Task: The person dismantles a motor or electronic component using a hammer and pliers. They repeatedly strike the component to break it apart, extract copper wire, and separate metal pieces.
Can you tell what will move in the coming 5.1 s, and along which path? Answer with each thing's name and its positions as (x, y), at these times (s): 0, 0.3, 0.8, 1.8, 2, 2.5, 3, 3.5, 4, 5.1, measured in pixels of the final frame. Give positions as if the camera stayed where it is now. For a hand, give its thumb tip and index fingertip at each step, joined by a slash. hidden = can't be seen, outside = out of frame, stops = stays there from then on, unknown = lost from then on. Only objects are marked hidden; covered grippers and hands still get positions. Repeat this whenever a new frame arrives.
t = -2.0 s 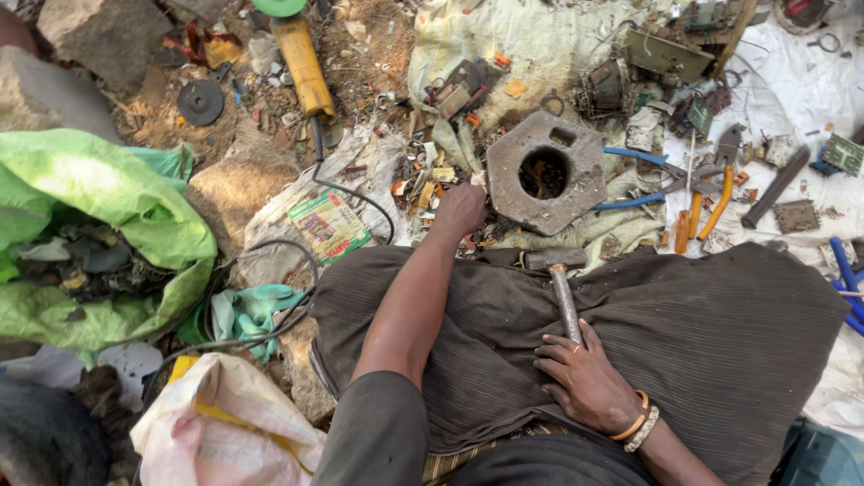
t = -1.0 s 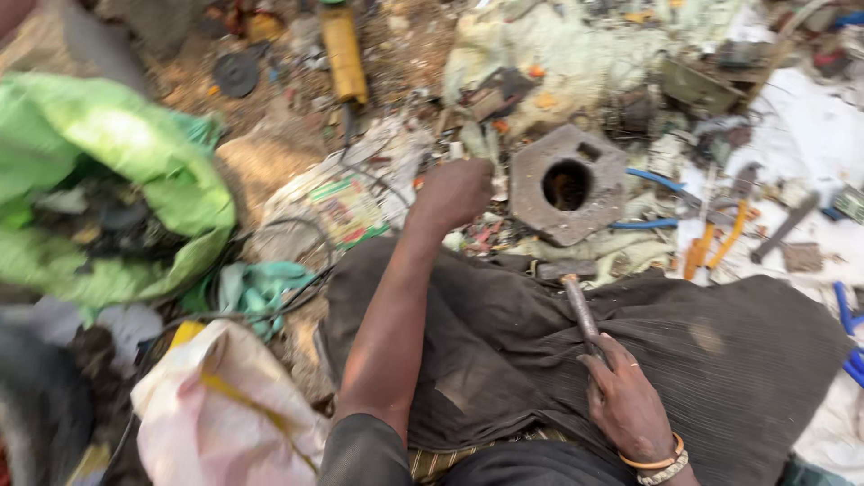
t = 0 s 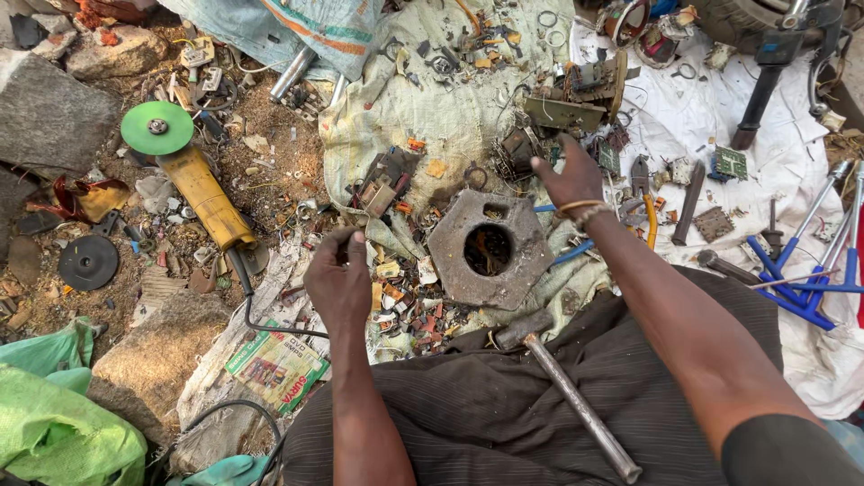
small electric motor with copper windings: (520, 150) (521, 149) (482, 260) (495, 277) (498, 280) (497, 284) (473, 288) (473, 288) (473, 288) (483, 271)
left hand: (360, 239)/(358, 236) (381, 231)/(379, 229) (463, 293)/(444, 234) (461, 277)/(461, 262) (461, 283)/(463, 270) (459, 272)/(461, 279) (377, 245)/(379, 236) outside (325, 366)/(298, 343) (443, 294)/(439, 282)
right hand: (532, 162)/(561, 138) (520, 151)/(533, 142) (524, 259)/(515, 246) (586, 261)/(586, 254) (585, 265)/(584, 259) (611, 293)/(609, 288) (706, 404)/(690, 399) (643, 378)/(638, 385) unknown

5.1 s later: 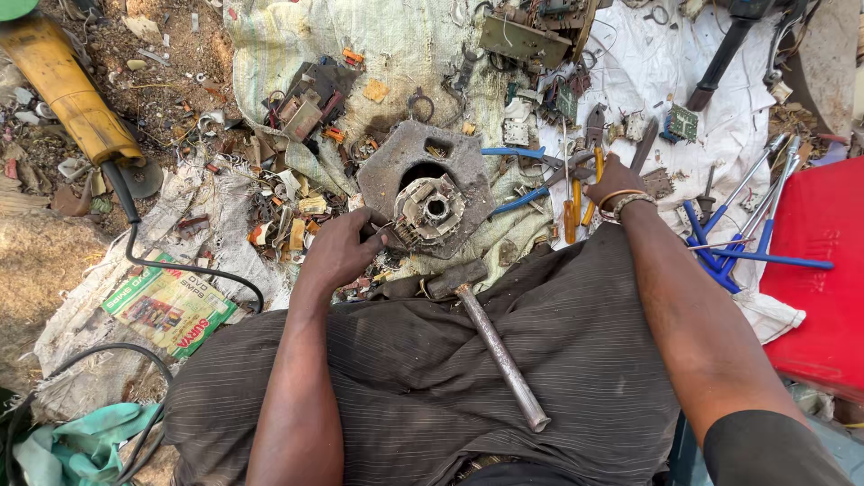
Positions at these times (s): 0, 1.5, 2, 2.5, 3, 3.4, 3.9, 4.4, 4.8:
small electric motor with copper windings: (428, 212) (420, 221) (423, 233) (417, 226) (422, 237) (422, 237) (422, 237) (422, 237) (426, 210)
blue-handled metal snips: (553, 173) (677, 180) (525, 306) (413, 326) (407, 295) (404, 326) (477, 292) (524, 302) (496, 303)
left hand: (383, 235)/(380, 221) (365, 228)/(359, 227) (376, 236)/(369, 232) (380, 234)/(375, 233) (356, 239)/(347, 235) outside outside (424, 285)/(389, 245) (428, 243)/(392, 206)
right hand: (593, 182)/(613, 158) (698, 260)/(700, 233) (523, 376)/(498, 286) (435, 382)/(408, 331) (409, 329)/(405, 317) (427, 352)/(390, 314) (495, 344)/(454, 275) (529, 344)/(500, 286) (512, 354)/(490, 296)

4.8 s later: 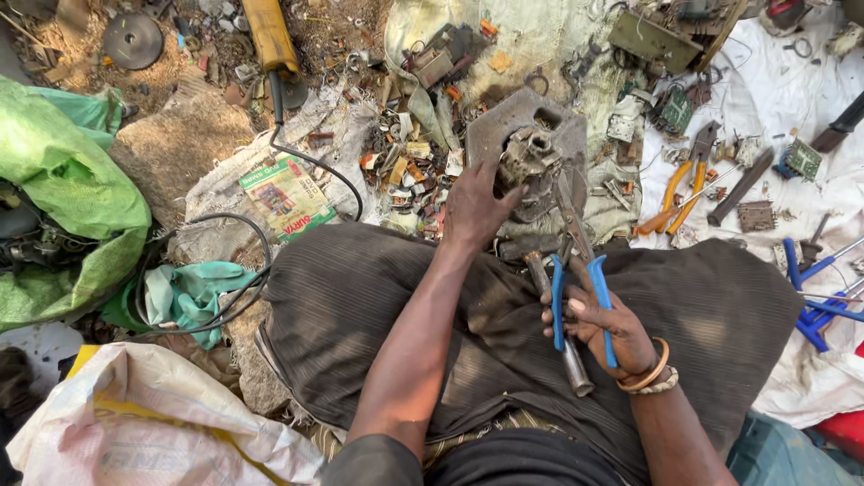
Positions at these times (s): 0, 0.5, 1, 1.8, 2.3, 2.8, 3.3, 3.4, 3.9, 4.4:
small electric motor with copper windings: (528, 158) (532, 141) (536, 143) (537, 143) (548, 150) (551, 149) (553, 142) (555, 140) (563, 146) (546, 137)
blue-handled metal snips: (575, 251) (567, 245) (556, 243) (551, 241) (556, 242) (551, 244) (579, 229) (583, 224) (585, 224) (621, 200)
left hand: (518, 193)/(495, 149) (537, 175)/(518, 133) (524, 187)/(514, 124) (528, 173)/(510, 125) (521, 183)/(521, 137) (525, 186)/(524, 136) (545, 196)/(540, 124) (554, 196)/(542, 119) (562, 191)/(549, 122) (562, 182)/(524, 120)
right hand: (577, 302)/(566, 254) (574, 294)/(554, 257) (551, 282)/(552, 246) (546, 282)/(549, 247) (549, 286)/(551, 253) (530, 287)/(546, 250) (586, 272)/(556, 235) (599, 268)/(561, 228) (605, 272)/(559, 232) (632, 266)/(663, 194)

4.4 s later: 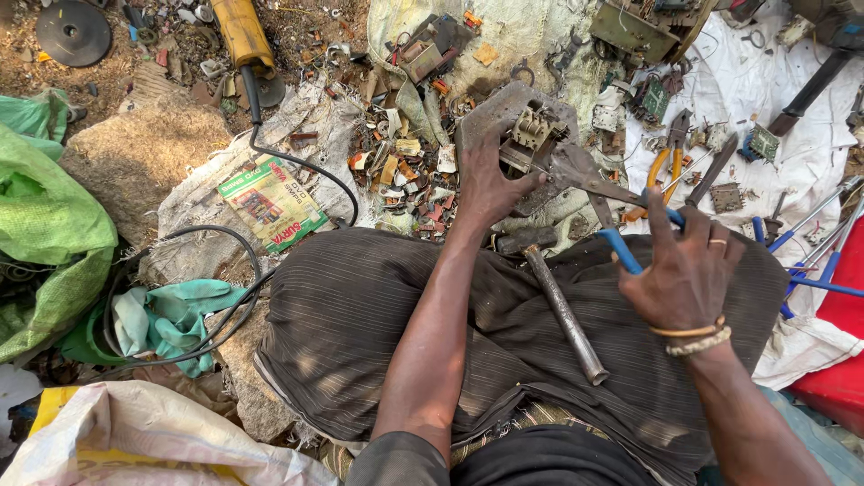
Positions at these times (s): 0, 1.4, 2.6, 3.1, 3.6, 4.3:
small electric motor with copper windings: (532, 140) (517, 141) (528, 129) (548, 142) (562, 147) (564, 144)
blue-handled metal snips: (607, 200) (589, 136) (627, 186) (656, 214) (647, 221) (627, 211)
left hand: (549, 183)/(508, 124) (558, 161)/(487, 127) (542, 164)/(512, 126) (554, 174)/(521, 129) (560, 188)/(549, 146) (552, 190)/(554, 139)
right hand: (620, 263)/(649, 193) (632, 145)/(604, 121) (599, 241)/(651, 180) (633, 266)/(662, 218) (666, 267)/(668, 234) (647, 252)/(644, 207)

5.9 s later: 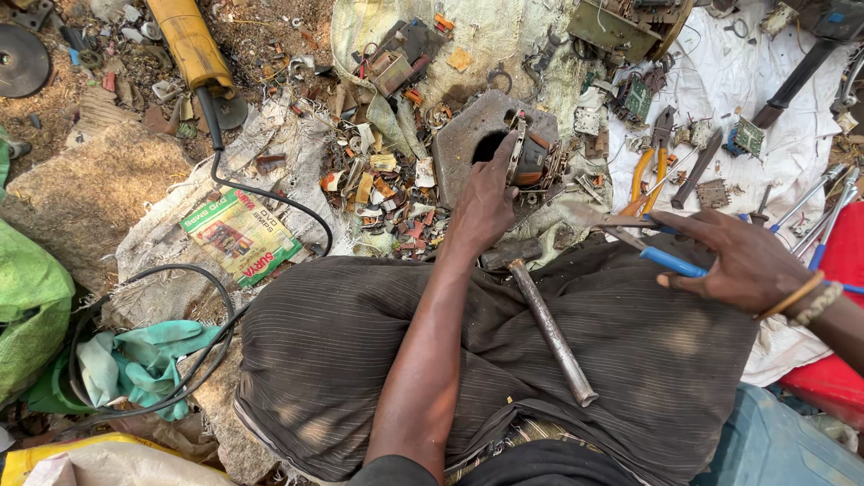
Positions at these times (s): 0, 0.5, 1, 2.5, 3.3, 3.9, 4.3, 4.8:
small electric motor with copper windings: (532, 158) (524, 162) (541, 185) (533, 183) (541, 185) (539, 172) (536, 170) (536, 179)
blue-handled metal snips: (637, 238) (598, 212) hidden (607, 201) stops
broken motor end bracket: hidden hidden hidden hidden hidden (573, 222) (545, 222) (556, 249)
left hand: (507, 194)/(514, 144) (503, 206)/(524, 193) (543, 187)/(541, 168) (540, 178)/(531, 151) (536, 174)/(527, 145) (529, 166)/(520, 135) (530, 163)/(518, 131) (524, 167)/(522, 141)
right hand: (660, 280)/(656, 215) (591, 209)/(593, 203) (527, 214)/(573, 181) (588, 180)/(574, 185) (562, 216)/(590, 204) (562, 225)/(584, 194) (551, 213)/(547, 210) (542, 267)/(557, 264)

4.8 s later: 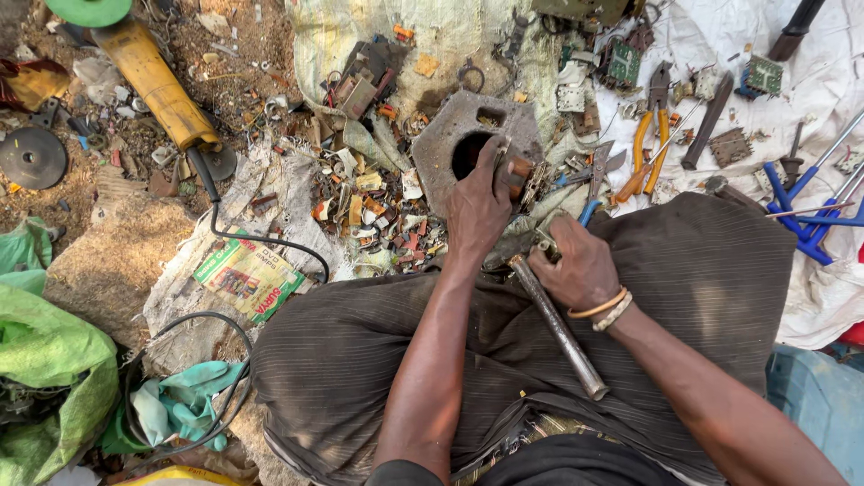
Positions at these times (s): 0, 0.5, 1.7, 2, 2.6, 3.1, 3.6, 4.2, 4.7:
small electric motor with copper windings: (514, 173) (487, 155) (457, 188) (429, 178) (438, 184) (430, 181) (425, 188) stops
orange-handled screwdriver: (644, 173) (644, 173) (644, 173) (644, 173) (644, 173) (626, 179) (580, 227) (504, 251) (502, 245)
left hand: (498, 163)/(493, 136) (477, 146)/(470, 140) (418, 173)/(431, 183) (401, 174)/(411, 185) (420, 181)/(424, 180) (410, 166)/(416, 184) (402, 178)/(403, 191) (403, 183)/(373, 191) (410, 180)/(393, 180)
right hand: (535, 261)/(551, 256) (621, 164)/(652, 134) (498, 257)/(509, 205) (529, 369)/(538, 325) (557, 204)/(587, 189) (596, 184)/(616, 187) (576, 230)/(572, 206) (522, 261)/(524, 241) (515, 264)/(512, 231)

